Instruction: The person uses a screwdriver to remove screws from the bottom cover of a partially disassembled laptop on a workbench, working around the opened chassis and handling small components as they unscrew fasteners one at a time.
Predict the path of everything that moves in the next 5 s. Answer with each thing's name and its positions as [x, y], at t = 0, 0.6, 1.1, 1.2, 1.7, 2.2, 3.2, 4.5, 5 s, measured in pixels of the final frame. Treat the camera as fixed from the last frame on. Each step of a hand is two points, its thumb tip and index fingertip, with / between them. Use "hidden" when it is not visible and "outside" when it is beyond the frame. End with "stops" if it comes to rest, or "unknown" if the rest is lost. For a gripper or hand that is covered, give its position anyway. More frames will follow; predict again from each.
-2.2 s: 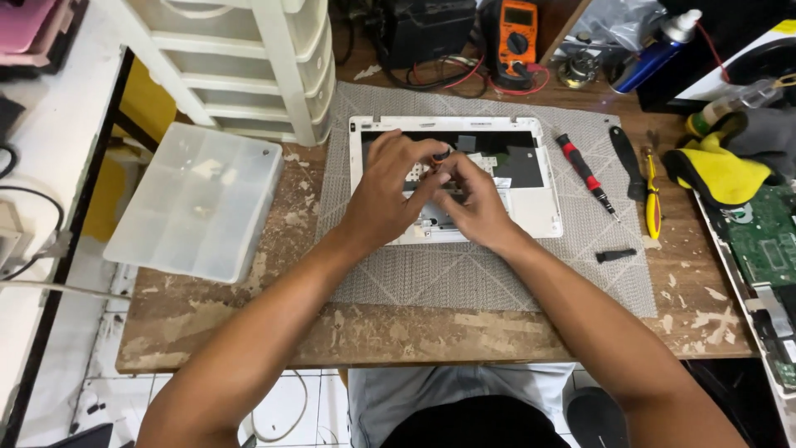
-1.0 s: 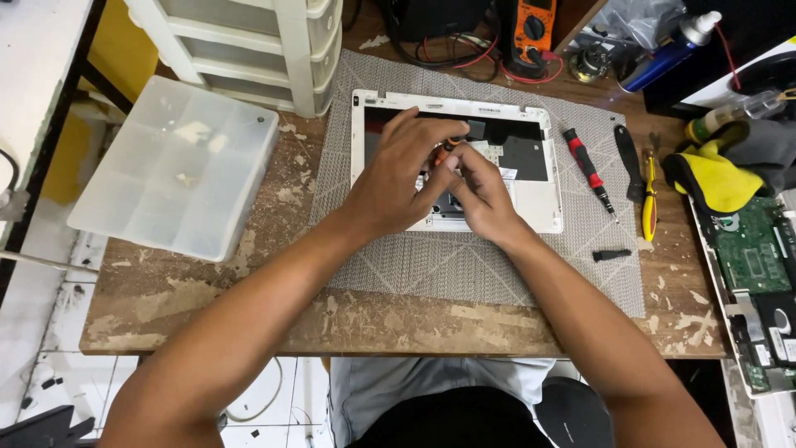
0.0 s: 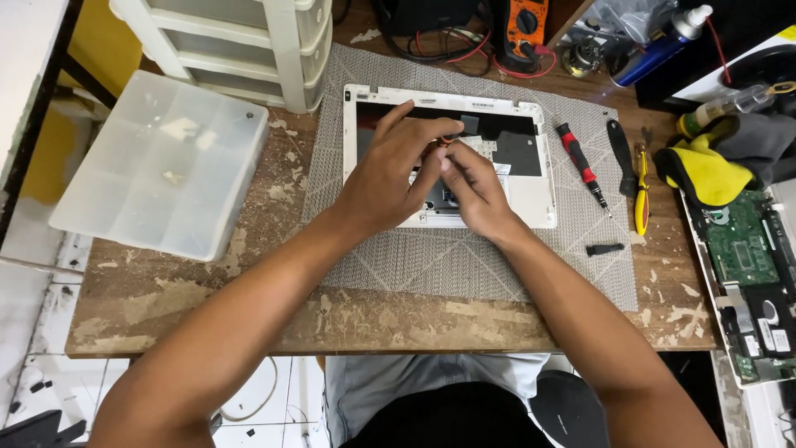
right hand: [446, 158]/[429, 165] [437, 170]/[433, 161] [433, 172]/[429, 165] [431, 171]/[430, 159] [433, 170]/[432, 158] [433, 170]/[432, 160] [431, 169]/[433, 154] [442, 158]/[429, 159] [443, 157]/[431, 164]

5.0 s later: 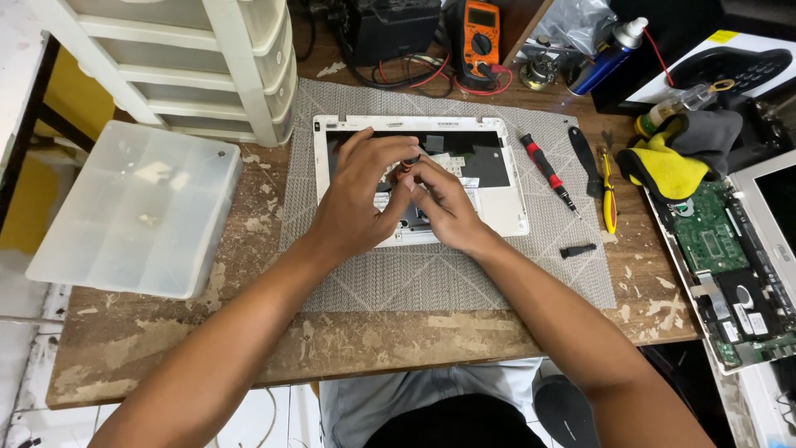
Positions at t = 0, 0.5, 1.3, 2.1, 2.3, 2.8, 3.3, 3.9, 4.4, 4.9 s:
orange and black precision screwdriver: [404, 171] [402, 170] [415, 169] [408, 166] [410, 171] [409, 170] [415, 160] [447, 145] [455, 147] [456, 150]
left hand: [411, 177]/[421, 149] [411, 178]/[421, 148] [416, 179]/[423, 156] [415, 175]/[425, 150] [417, 179]/[418, 155] [417, 180]/[419, 157] [413, 170]/[419, 130] [406, 188]/[404, 178] [405, 190]/[405, 186] [408, 184]/[410, 177]
right hand: [409, 177]/[399, 185] [407, 179]/[397, 182] [401, 191]/[401, 174] [407, 180]/[396, 188] [400, 188]/[397, 179] [398, 190]/[399, 181] [408, 181]/[403, 177] [446, 148]/[440, 139] [452, 146]/[449, 139] [452, 144]/[451, 147]

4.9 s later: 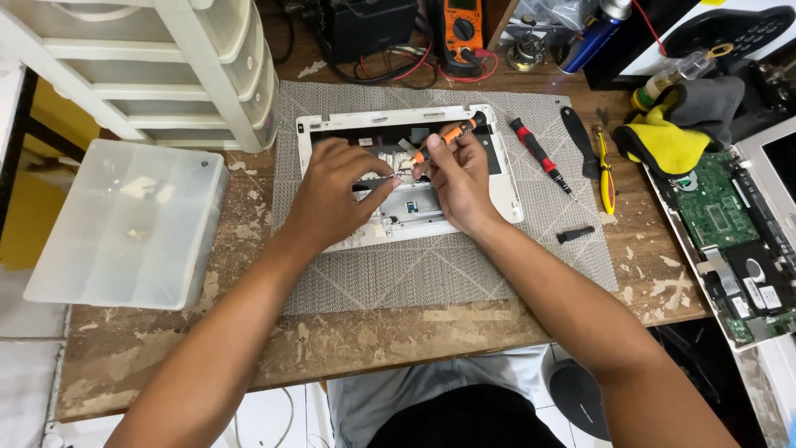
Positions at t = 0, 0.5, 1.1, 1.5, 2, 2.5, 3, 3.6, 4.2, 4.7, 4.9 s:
orange and black precision screwdriver: [439, 142] [446, 148] [442, 157] [443, 158] [444, 156] [443, 158] [443, 157] [442, 157] [436, 162] [412, 175] [409, 176]
left hand: [392, 181]/[392, 174] [388, 175]/[392, 170] [391, 181]/[395, 175] [391, 181]/[394, 177] [394, 180]/[399, 174] [394, 182]/[398, 178] [395, 182]/[399, 178] [392, 180]/[395, 176] [381, 191]/[392, 190] [369, 207]/[380, 203] [370, 207]/[380, 203]
right hand: [434, 137]/[435, 140] [439, 132]/[439, 146] [420, 149]/[436, 161] [419, 150]/[436, 162] [423, 147]/[436, 160] [422, 148]/[434, 159] [423, 149]/[435, 160] [423, 151]/[436, 142] [414, 187]/[458, 123] [404, 196]/[430, 148] [401, 198]/[424, 148]

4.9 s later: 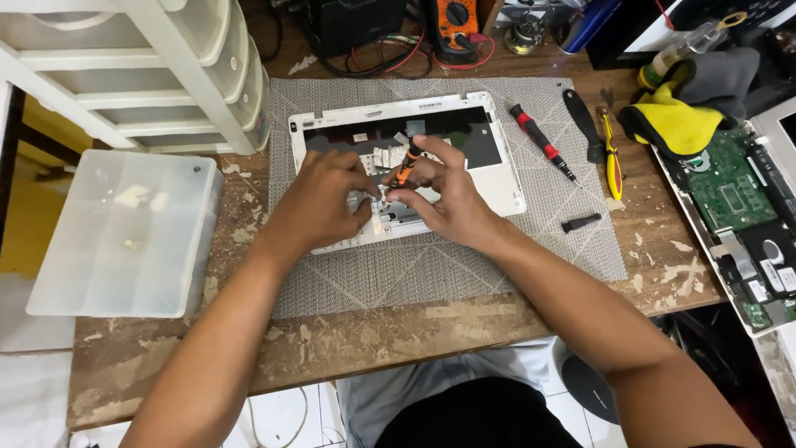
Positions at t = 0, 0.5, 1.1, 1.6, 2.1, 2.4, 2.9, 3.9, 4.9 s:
orange and black precision screwdriver: [403, 172] [394, 177] [387, 187] [379, 185] [387, 171] [384, 166] stops
left hand: [365, 204]/[376, 201] [359, 202]/[375, 198] [358, 189]/[376, 178] [366, 178]/[386, 138] [384, 180]/[390, 142] [393, 180]/[390, 158] [394, 176]/[385, 166] [395, 184]/[388, 166] [392, 179]/[386, 159]
right hand: [396, 194]/[417, 142] [382, 197]/[398, 144] [382, 205]/[389, 165] [393, 209]/[382, 168] [394, 200]/[383, 148] [389, 202]/[399, 129] [380, 210]/[384, 139] [384, 200]/[386, 192] [381, 201]/[387, 194]

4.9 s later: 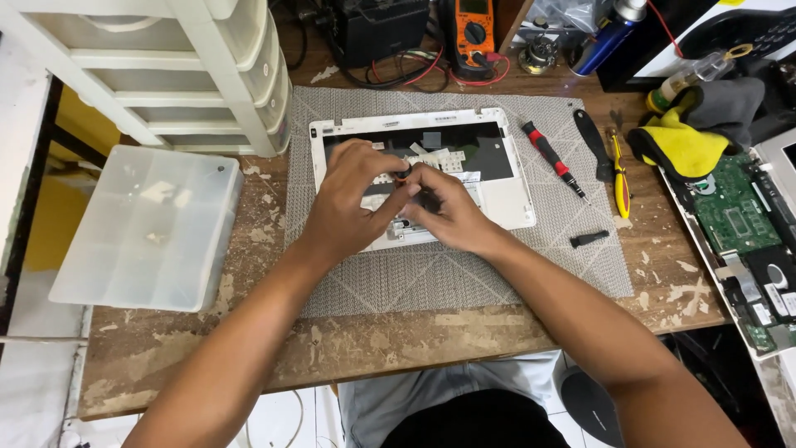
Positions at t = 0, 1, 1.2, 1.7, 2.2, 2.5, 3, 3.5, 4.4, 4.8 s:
orange and black precision screwdriver: [400, 177] [404, 175] [406, 173] [405, 172] [401, 177] [398, 176] [399, 175] [414, 162] [458, 148] [462, 152]
left hand: [412, 187]/[409, 168] [414, 188]/[412, 163] [407, 180]/[414, 161] [410, 181]/[413, 160] [412, 181]/[410, 163] [402, 174]/[408, 150] [403, 177]/[407, 156] [399, 171]/[398, 144] [413, 195]/[416, 191] [414, 191]/[416, 190]
right hand: [398, 209]/[404, 202] [404, 206]/[405, 199] [408, 193]/[402, 197] [403, 199]/[394, 196] [393, 210]/[393, 193] [405, 197]/[392, 191] [403, 198]/[395, 191] [411, 185]/[405, 175] [451, 151]/[449, 149] [453, 149]/[452, 152]

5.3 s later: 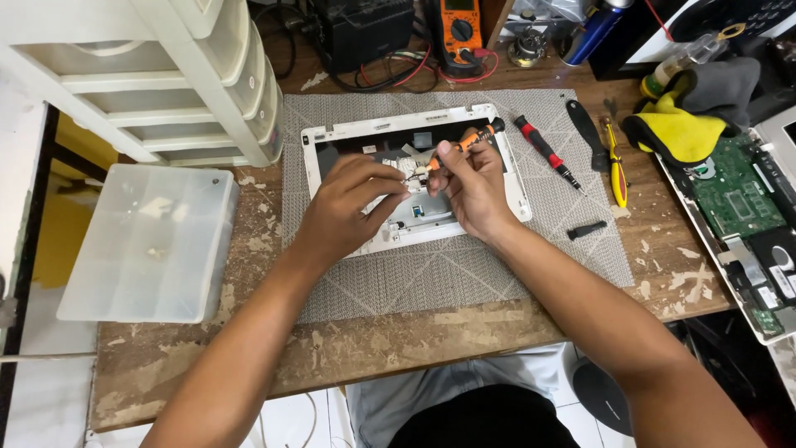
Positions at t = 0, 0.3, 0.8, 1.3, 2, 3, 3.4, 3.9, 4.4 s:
orange and black precision screwdriver: [454, 149] [447, 156] [450, 153] [447, 152] [440, 163] [439, 161] [448, 157] [444, 164] [441, 162]
left hand: [403, 192]/[404, 192] [401, 192]/[407, 189] [399, 186]/[405, 183] [400, 187]/[405, 184] [400, 190]/[403, 186] [402, 194]/[406, 189] [401, 188]/[401, 181] [401, 186]/[401, 175] [405, 195]/[414, 191]
right hand: [445, 145]/[454, 155] [437, 154]/[448, 156] [448, 158]/[435, 145] [444, 153]/[433, 154] [433, 164]/[426, 165] [437, 162]/[427, 161] [442, 162]/[429, 157] [437, 171]/[428, 162] [433, 164]/[429, 159]

